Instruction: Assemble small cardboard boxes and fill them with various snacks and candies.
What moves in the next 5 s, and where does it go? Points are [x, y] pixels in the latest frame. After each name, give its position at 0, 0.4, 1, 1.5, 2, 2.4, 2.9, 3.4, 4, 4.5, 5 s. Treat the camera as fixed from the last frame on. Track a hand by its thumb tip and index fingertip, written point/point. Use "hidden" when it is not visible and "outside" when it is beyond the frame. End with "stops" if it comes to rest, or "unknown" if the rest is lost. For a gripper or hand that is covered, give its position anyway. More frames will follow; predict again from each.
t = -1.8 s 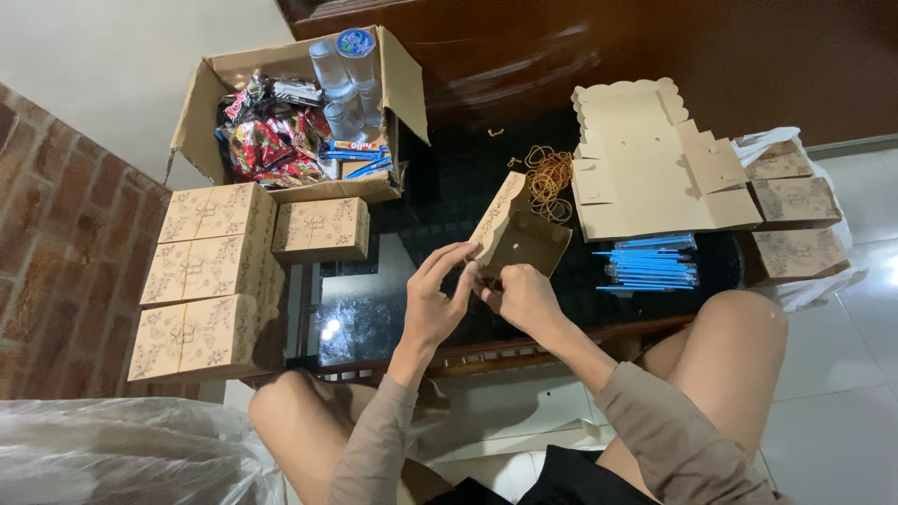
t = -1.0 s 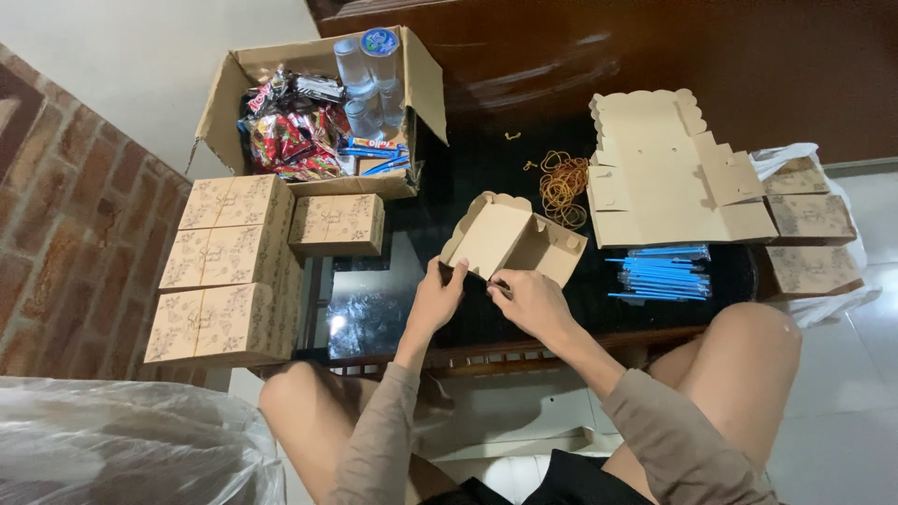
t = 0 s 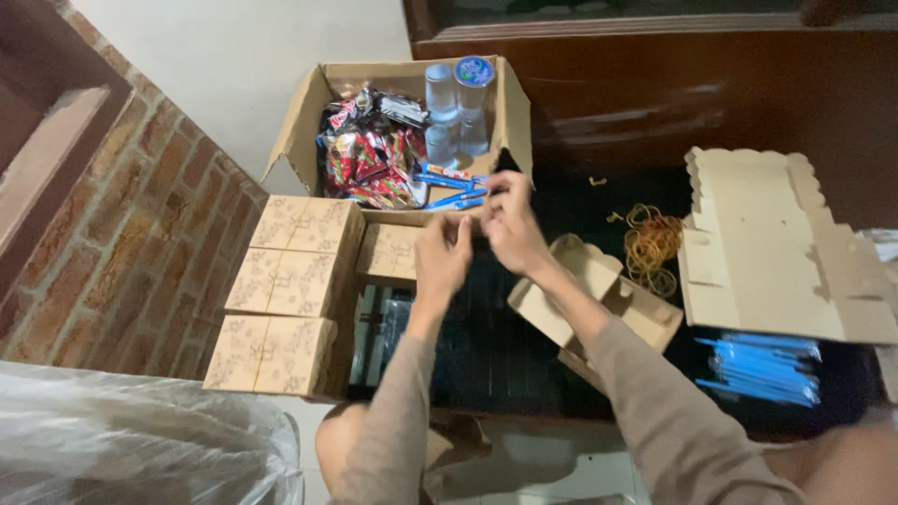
sealed clear plastic water cup: [441, 143] [442, 143] [435, 137] [568, 278] [643, 294] [634, 304] [631, 303] [629, 299] stops
red snack packet: hidden hidden hidden hidden hidden hidden hidden hidden hidden [386, 153] [405, 157]
left hand: [471, 218]/[466, 227] [443, 148]/[426, 143] [431, 130]/[426, 133] [573, 267]/[539, 260] [637, 298]/[607, 276] [644, 317]/[615, 304] [656, 320]/[613, 291] [614, 297]/[602, 279] [423, 154]/[420, 143] [396, 161]/[384, 154] [408, 142]/[380, 149]
right hand: [498, 222]/[494, 180] [452, 131]/[454, 144] [432, 117]/[434, 117] [588, 292]/[560, 273] [652, 325]/[639, 263] [646, 316]/[632, 276] [640, 327]/[630, 270] [631, 304]/[626, 268] [435, 165]/[431, 144] [404, 186]/[408, 176] [420, 173]/[420, 162]

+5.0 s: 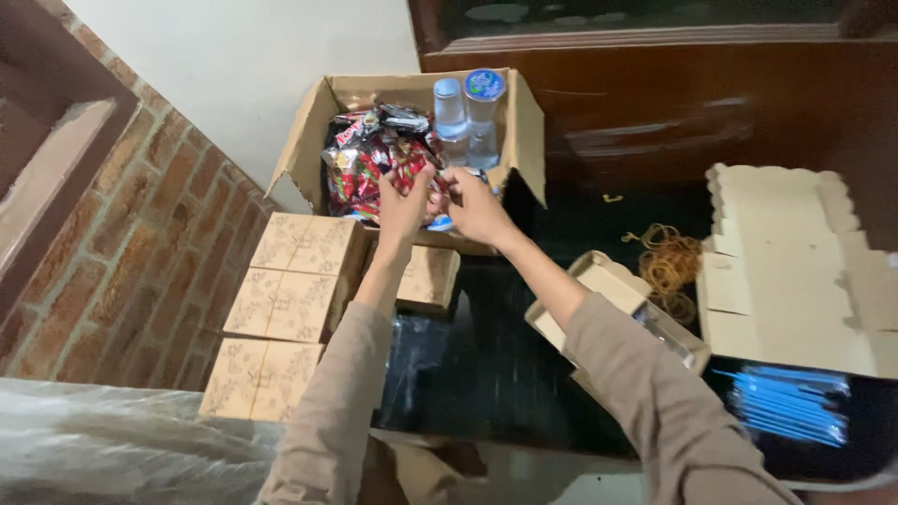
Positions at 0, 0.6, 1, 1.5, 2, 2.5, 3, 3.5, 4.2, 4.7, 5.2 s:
red snack packet: [418, 184] [651, 329] [619, 340] [621, 372] [621, 380] stops
black and silver snack packet: [460, 175] [460, 175] [460, 175] [460, 175] [460, 175] [460, 175] [458, 173] [455, 160] [602, 329] [634, 358] [620, 375]
left hand: [421, 168]/[392, 172] [593, 330]/[585, 328] [606, 343]/[607, 339] [607, 370]/[590, 371] [608, 368]/[592, 349] [453, 209]/[456, 203] [452, 167]/[451, 160] [441, 152]/[439, 136] [593, 320]/[590, 300] [608, 349]/[614, 344] [592, 351]/[598, 347]
right hand: [434, 199]/[434, 188] [690, 351]/[684, 331] [703, 362]/[687, 340] [661, 399]/[657, 388] [651, 384]/[657, 378] [493, 252]/[482, 238] [467, 167]/[484, 157] [456, 171]/[453, 149] [620, 350]/[608, 332] [655, 405]/[660, 365] [638, 392]/[643, 390]

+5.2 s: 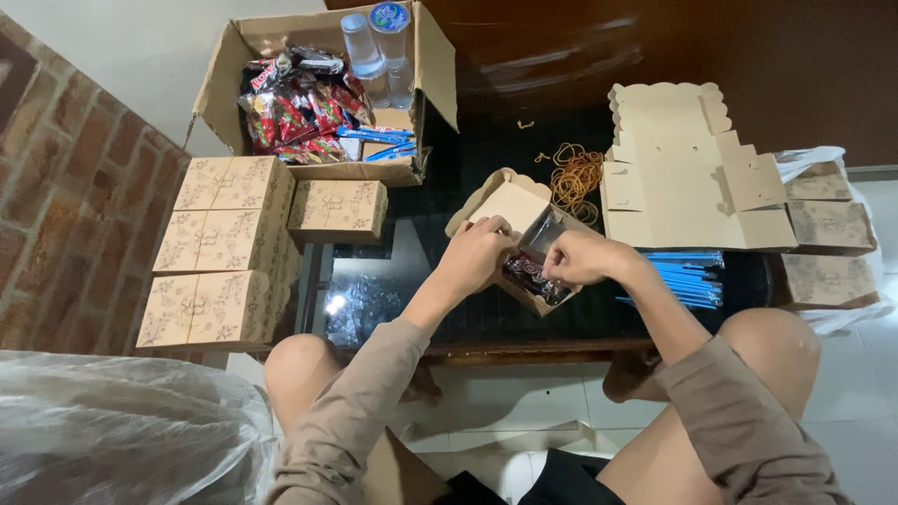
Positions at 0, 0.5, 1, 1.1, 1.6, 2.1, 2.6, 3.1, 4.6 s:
blue wrapped wafer stick: [393, 150] [393, 150] [393, 150] [393, 150] [374, 152] [370, 138] [487, 209] [573, 259] [549, 266]
left hand: [507, 255]/[513, 251] [459, 234]/[472, 223] [347, 137]/[346, 125] [350, 141]/[353, 134] [367, 163]/[366, 159] [359, 129]/[362, 121] [456, 211]/[461, 195] [535, 272]/[546, 266] [482, 261]/[493, 255]
right hand: [543, 280]/[550, 280] [517, 251]/[521, 250] [387, 146]/[381, 128] [379, 149]/[399, 116] [382, 155]/[397, 135] [381, 153]/[370, 138] [500, 221]/[493, 205] [591, 248]/[576, 243] [581, 244]/[582, 241]

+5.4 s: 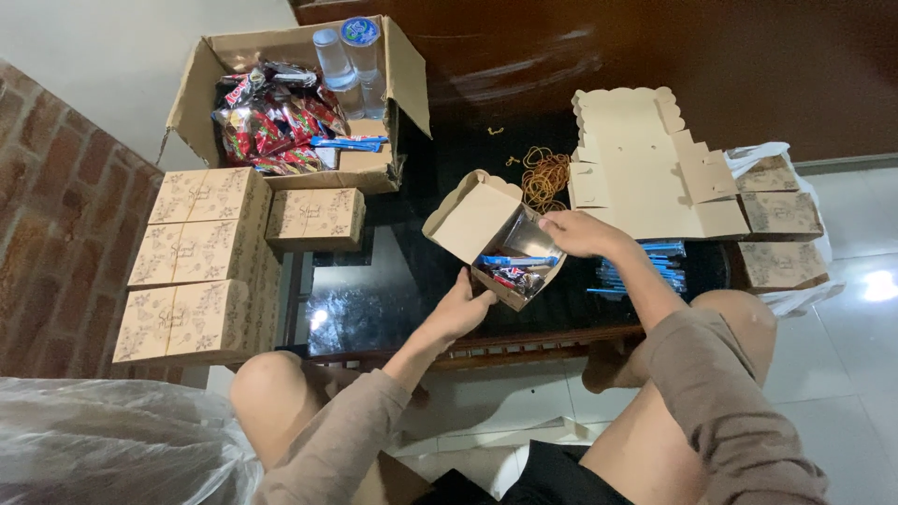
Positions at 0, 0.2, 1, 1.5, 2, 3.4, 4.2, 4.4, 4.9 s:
small brown cardboard snack box: [502, 244] [503, 242] [483, 229] [481, 227] [481, 227] [481, 227] [483, 237] [484, 238] [485, 249]
blue wrapped straw: hidden hidden hidden [634, 288] [633, 285] [491, 274] stops
left hand: [501, 292]/[472, 266] [504, 291]/[478, 265] [473, 258]/[444, 228] [607, 290]/[581, 273] [605, 280]/[582, 270] [433, 234]/[423, 223] [426, 226]/[435, 211] [427, 226]/[444, 210] [444, 262]/[443, 223]
right hand: [542, 226]/[536, 229] [534, 225]/[531, 228] [540, 224]/[534, 233] [660, 261]/[677, 278] [670, 266]/[663, 266] [531, 211]/[532, 206] [532, 223]/[513, 209] [533, 226]/[515, 205] [536, 244]/[511, 214]

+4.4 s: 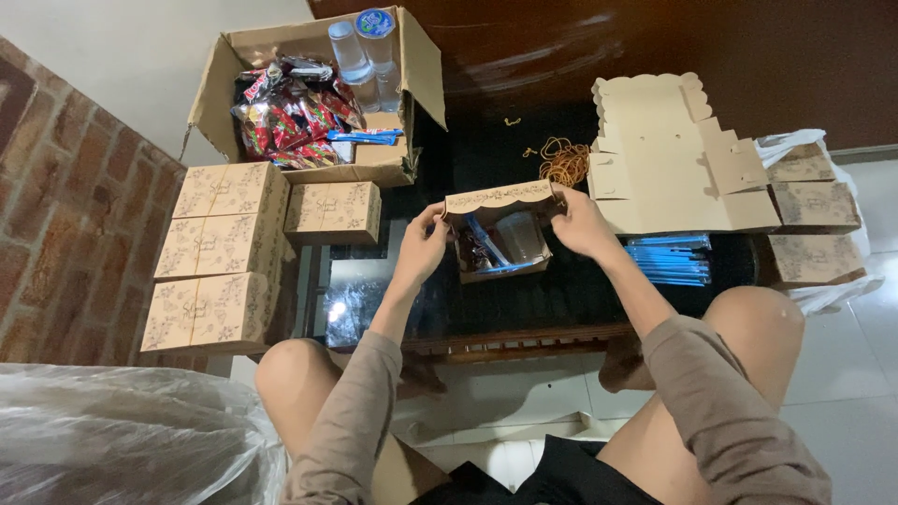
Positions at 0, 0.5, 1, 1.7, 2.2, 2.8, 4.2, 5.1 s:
small brown cardboard snack box: [500, 230] [501, 242] [503, 243] [502, 244] [499, 242] [498, 241] [478, 251] [478, 251]
left hand: [442, 218]/[460, 203] [459, 254]/[458, 215] [477, 283]/[471, 247] [475, 286]/[468, 258] [488, 261]/[492, 229] [469, 245]/[447, 205] [565, 217]/[569, 208] [569, 193]/[564, 198]
right hand: [550, 218]/[532, 197] [553, 237]/[528, 206] [542, 268]/[536, 231] [549, 268]/[540, 240] [512, 255]/[514, 227] [508, 249]/[537, 195] [582, 198]/[576, 190] [576, 194]/[570, 193]

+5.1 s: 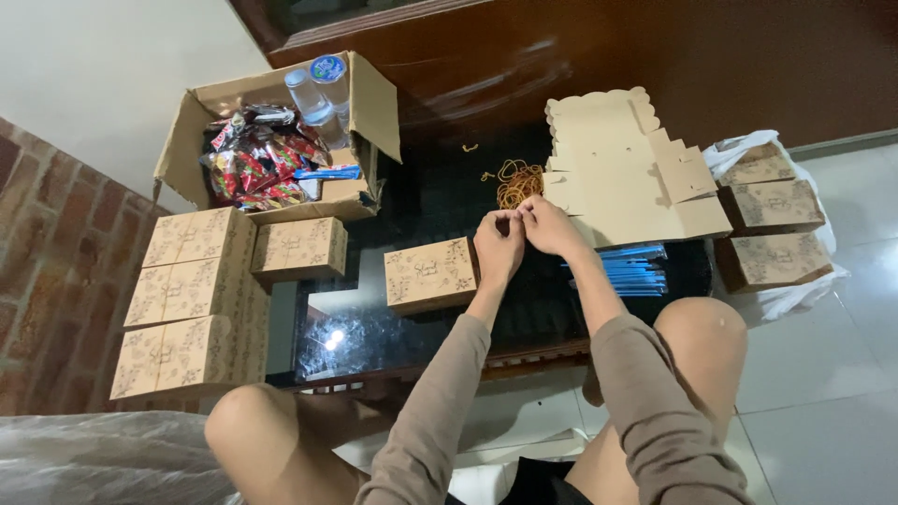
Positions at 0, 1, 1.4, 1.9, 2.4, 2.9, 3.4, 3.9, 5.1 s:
small brown cardboard snack box: [431, 276] [431, 276] [431, 276] [431, 276] [428, 276] [435, 251] stops
orange rubber band: [518, 213] [522, 245] [549, 284] [523, 302] [493, 305] [481, 298] [476, 301] stops
left hand: [515, 213]/[514, 218] [510, 258]/[517, 263] [550, 322]/[532, 331] [475, 326]/[484, 328] [424, 314]/[433, 327] [455, 261]/[430, 261] [432, 271]/[426, 279] [436, 288]/[429, 279] [434, 293]/[414, 275]
right hand: [523, 214]/[519, 213] [518, 204]/[528, 250] [539, 188]/[537, 232] [507, 189]/[488, 205] [460, 229]/[458, 235] [449, 246]/[465, 255] [450, 248]/[479, 246] [442, 243]/[470, 248] [434, 261]/[472, 240]

